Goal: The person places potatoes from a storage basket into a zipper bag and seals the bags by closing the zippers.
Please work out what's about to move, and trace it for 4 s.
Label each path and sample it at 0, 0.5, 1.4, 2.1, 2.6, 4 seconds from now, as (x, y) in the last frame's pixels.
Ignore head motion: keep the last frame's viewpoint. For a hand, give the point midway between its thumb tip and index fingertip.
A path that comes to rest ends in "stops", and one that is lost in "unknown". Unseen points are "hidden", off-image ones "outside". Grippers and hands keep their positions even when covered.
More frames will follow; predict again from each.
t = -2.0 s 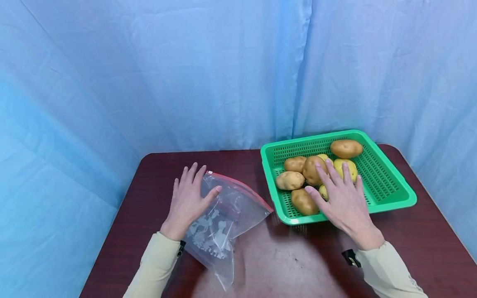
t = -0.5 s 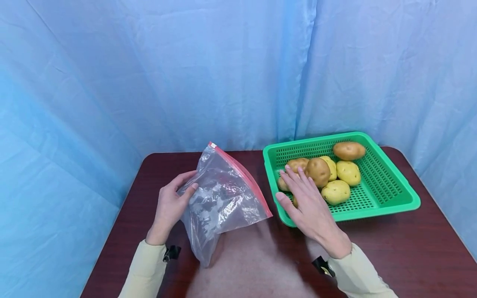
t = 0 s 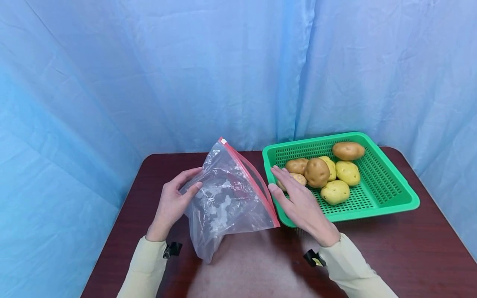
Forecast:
clear zipper bag with red seal: (227, 198) (231, 197) (239, 198) (245, 202) stops
left hand: (206, 176) (210, 174) (222, 166) (250, 167) (240, 174) (252, 192)
right hand: (274, 177) (268, 178) (266, 183) (262, 188) (271, 190) (280, 201)

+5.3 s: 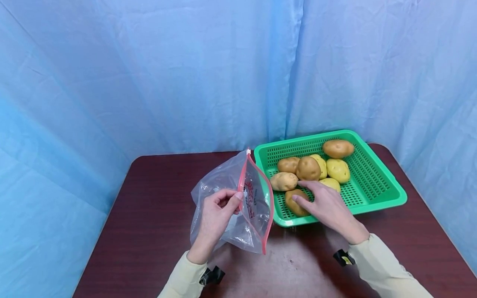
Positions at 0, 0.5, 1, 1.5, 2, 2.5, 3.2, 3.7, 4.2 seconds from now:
oval brown potato: (298, 203) (298, 202) (297, 201) (298, 199) (301, 190) (303, 191) (284, 189) (265, 190) (258, 188)
right hand: (299, 189) (296, 189) (294, 197) (297, 199) (301, 187) (302, 184) (289, 183) (273, 183) (266, 185)

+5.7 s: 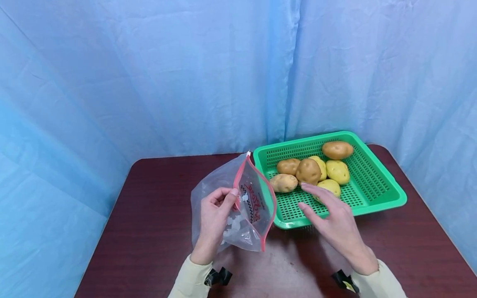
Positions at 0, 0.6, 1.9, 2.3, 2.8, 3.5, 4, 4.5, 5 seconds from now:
large lumpy brown potato: (308, 173) (308, 173) (308, 173) (308, 173) (309, 173) (309, 173) (315, 172) (317, 174) (314, 181)
right hand: (304, 196) (323, 184) (315, 168) (311, 165) (310, 163) (311, 166) (318, 164) (322, 169) (320, 177)

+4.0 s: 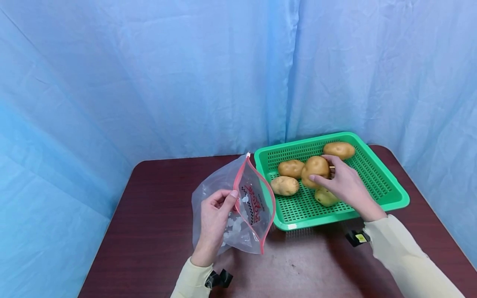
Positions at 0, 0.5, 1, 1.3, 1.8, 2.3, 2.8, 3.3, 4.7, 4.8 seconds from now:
large lumpy brown potato: (315, 173) (317, 175) (314, 182) (306, 190) (286, 196) (268, 203) (263, 208) (249, 217) (226, 224) (226, 224)
right hand: (318, 165) (322, 170) (320, 178) (314, 185) (295, 192) (275, 200) (267, 205) (261, 214) (324, 200) (326, 199)

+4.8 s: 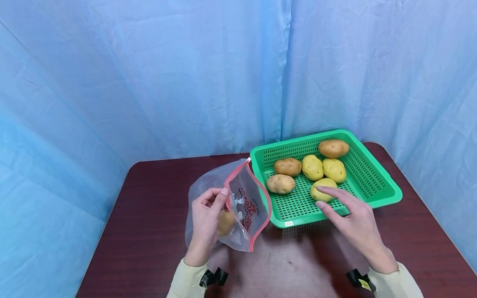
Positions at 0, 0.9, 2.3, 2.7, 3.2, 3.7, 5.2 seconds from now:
yellow potato: (324, 190) (324, 190) (324, 190) (324, 190) (323, 190) (324, 190) (318, 182)
right hand: (321, 196) (335, 175) (324, 180) (322, 182) (321, 186) (320, 188) (319, 181)

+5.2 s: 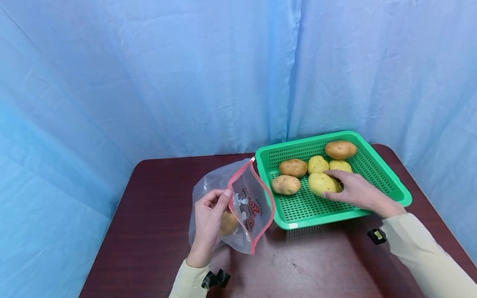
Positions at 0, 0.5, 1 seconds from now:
yellow potato: (324, 185) (321, 181) (313, 183)

